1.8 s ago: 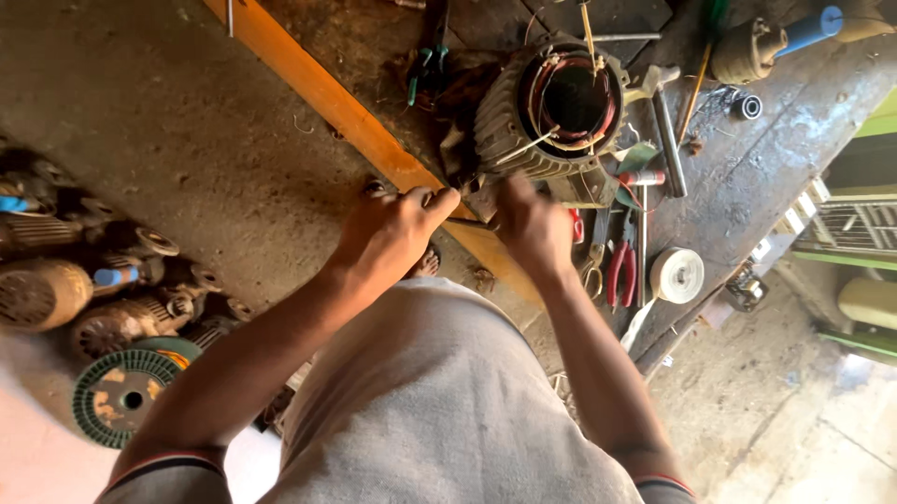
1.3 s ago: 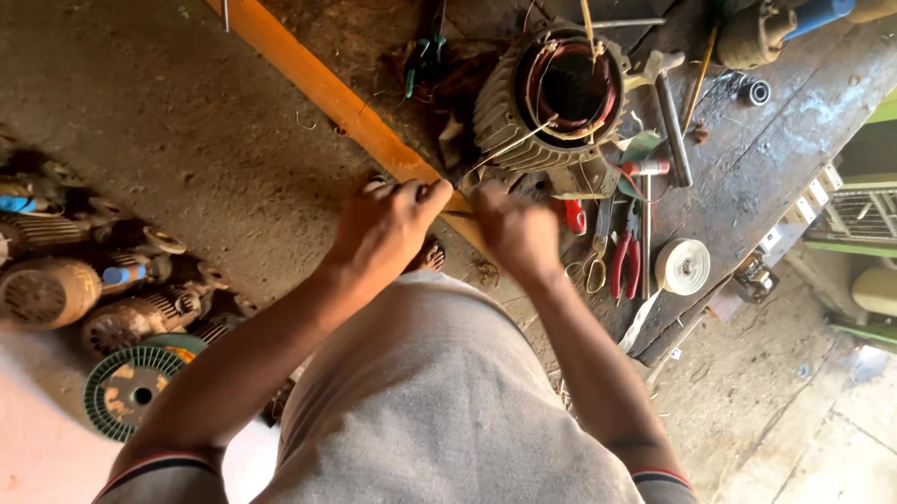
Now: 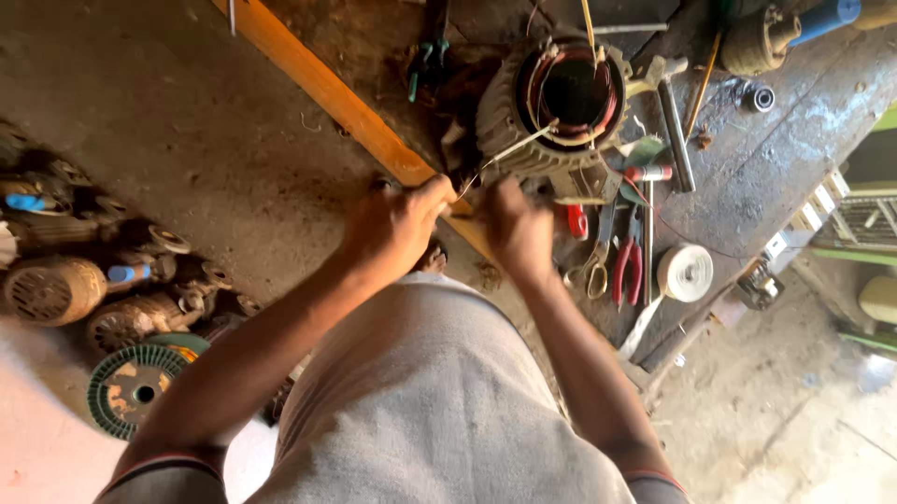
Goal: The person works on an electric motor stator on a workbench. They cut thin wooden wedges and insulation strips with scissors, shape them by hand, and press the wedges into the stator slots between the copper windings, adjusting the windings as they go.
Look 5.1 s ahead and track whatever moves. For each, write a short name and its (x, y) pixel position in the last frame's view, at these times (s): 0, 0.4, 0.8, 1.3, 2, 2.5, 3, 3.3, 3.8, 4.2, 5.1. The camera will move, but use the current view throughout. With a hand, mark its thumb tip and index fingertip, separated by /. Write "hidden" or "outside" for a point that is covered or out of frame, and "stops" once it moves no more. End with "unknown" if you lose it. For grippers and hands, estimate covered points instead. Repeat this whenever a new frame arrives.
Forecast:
flat metal scraper blade: (464, 216) (462, 217) (466, 216) (471, 214) (485, 184) (497, 159) hidden hidden hidden hidden hidden
left hand: (439, 197)/(442, 196) (433, 204)/(446, 192) (450, 191)/(453, 190) (427, 203)/(445, 187) (421, 202)/(437, 195) (423, 216)/(440, 213) (411, 195)/(427, 186) (412, 197)/(428, 191) (422, 220)/(429, 220) (433, 207)/(427, 200) (426, 221)/(427, 211)
right hand: (480, 201)/(490, 204) (484, 204)/(492, 202) (521, 191)/(527, 194) (482, 198)/(494, 199) (462, 216)/(468, 206) (484, 211)/(495, 205) (475, 210)/(485, 194) (475, 225)/(479, 197) (472, 215)/(477, 190) (486, 198)/(489, 164) (461, 229)/(467, 207)

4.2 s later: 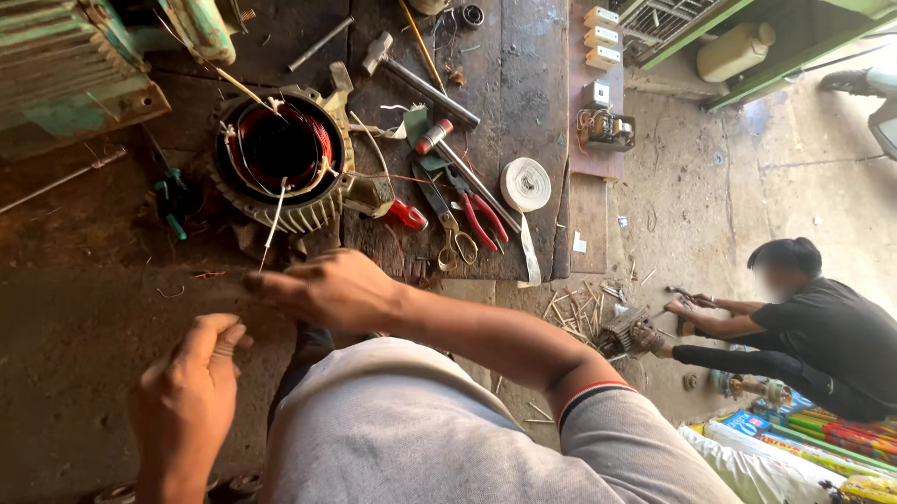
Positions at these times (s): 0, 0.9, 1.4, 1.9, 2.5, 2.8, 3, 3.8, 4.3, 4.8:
left hand: (242, 327)/(234, 325) (265, 331)/(262, 321) (220, 331)/(231, 310) (228, 339)/(238, 319) (249, 331)/(251, 323) (205, 327)/(206, 324) (216, 328)/(200, 314) (243, 329)/(243, 326) (254, 305)/(260, 299) (234, 317)/(244, 309)
right hand: (285, 281)/(263, 254) (295, 316)/(288, 294) (294, 280)/(302, 272) (295, 307)/(279, 289) (282, 314)/(274, 292) (279, 303)/(254, 279) (302, 293)/(294, 274) (289, 293)/(300, 280) (312, 262)/(312, 258) (290, 290)/(300, 280)

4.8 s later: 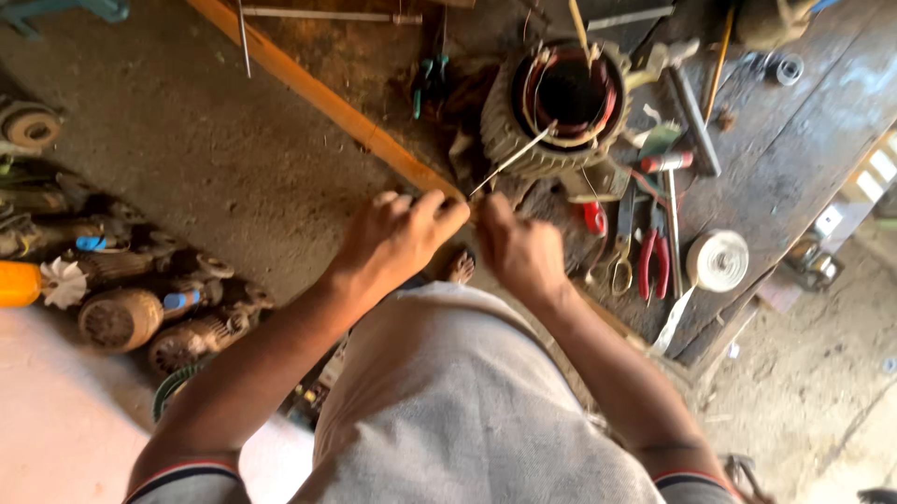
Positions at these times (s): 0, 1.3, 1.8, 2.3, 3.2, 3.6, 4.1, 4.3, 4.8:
electric motor stator: (561, 104) (561, 104) (561, 104) (553, 107) (575, 120) stops
flat metal scraper blade: hidden (499, 257) (658, 196) (650, 194) (635, 190) stops
left hand: (436, 206)/(446, 205) (381, 142)/(400, 131) unknown
right hand: (483, 213)/(495, 212) (499, 266)/(510, 270) (570, 204)/(601, 200) (584, 192)/(583, 198) (683, 213)/(655, 215) (610, 206)/(611, 170) (556, 211)/(532, 203) (555, 209)/(532, 202) (515, 168)/(504, 168)

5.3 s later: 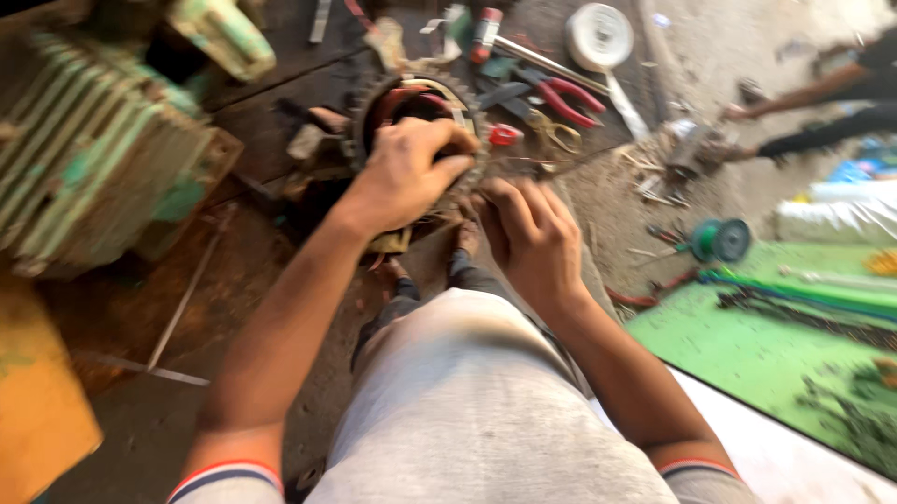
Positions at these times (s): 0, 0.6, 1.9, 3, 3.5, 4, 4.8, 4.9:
right hand: (471, 206)/(478, 193) (460, 185)/(460, 172) (486, 206)/(487, 179) (489, 183)/(490, 181) (473, 197)/(478, 185) (478, 188)/(464, 196) (483, 197)/(493, 173) (484, 177)/(479, 176)

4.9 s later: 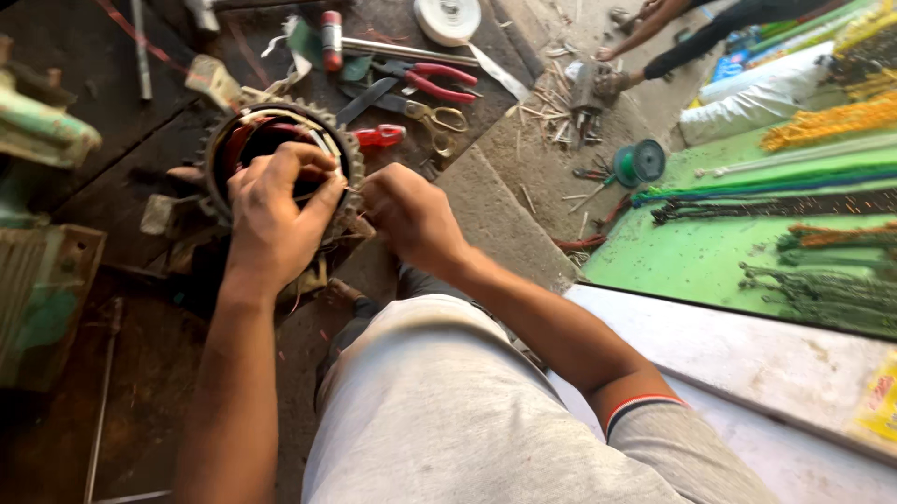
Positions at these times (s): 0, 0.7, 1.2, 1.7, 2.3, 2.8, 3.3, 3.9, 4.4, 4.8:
red-handled combination pliers: (430, 77) (430, 77) (426, 71) (433, 74) (425, 187) (392, 191) (389, 188) (429, 195) (455, 202) (501, 207)
teal-handled long-nose pliers: (180, 289) (180, 289) (180, 289) (180, 289) (180, 289) (180, 289) (180, 289) (180, 289) (167, 282) (54, 375)
left hand: (341, 182)/(325, 167) (343, 181)/(330, 167) (365, 201)/(347, 191) (376, 194)/(367, 197) (367, 220)/(358, 220) (367, 217)/(354, 213) (356, 234)/(355, 239) (161, 281)/(127, 303) (189, 269)/(160, 281) (73, 365)/(72, 352)
right hand: (365, 189)/(361, 189) (382, 200)/(376, 204) (438, 107)/(441, 83) (437, 90)/(446, 90) (451, 205)/(436, 197) (415, 200)/(411, 195) (397, 205)/(399, 199) (445, 211)/(427, 200) (462, 221)/(453, 205) (494, 227)/(483, 199)

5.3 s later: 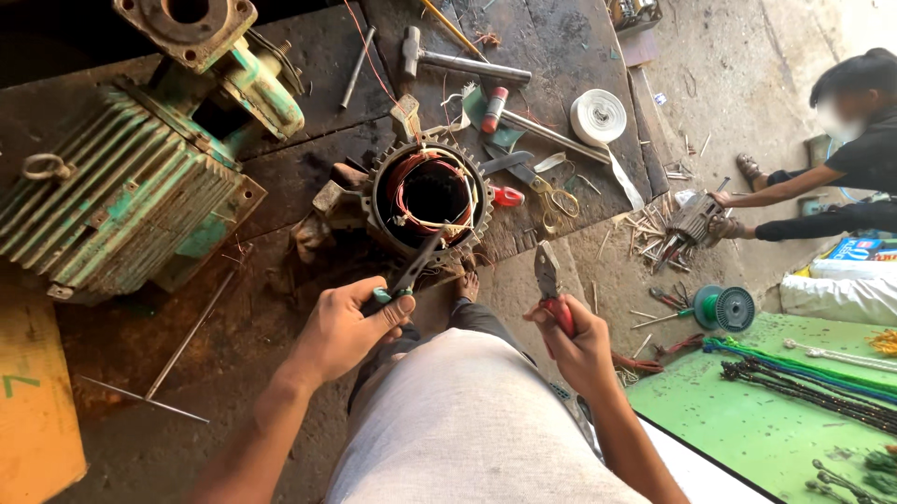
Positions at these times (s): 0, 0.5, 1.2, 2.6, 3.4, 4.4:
red-handled combination pliers: (554, 297) (516, 297) (506, 295) (507, 286) (564, 241) (577, 171)
teal-handled long-nose pliers: (402, 280) (420, 267) (419, 257) (426, 256) (358, 318) (328, 266)
left hand: (414, 302)/(397, 316) (410, 285)/(384, 287) (415, 272)/(387, 276) (413, 270)/(387, 273) (361, 344)/(345, 345) (463, 231)/(457, 213)
right hand: (539, 314)/(533, 316) (507, 322)/(517, 303) (499, 334)/(498, 290) (503, 308)/(516, 300) (565, 265)/(577, 249) (493, 217)/(471, 199)

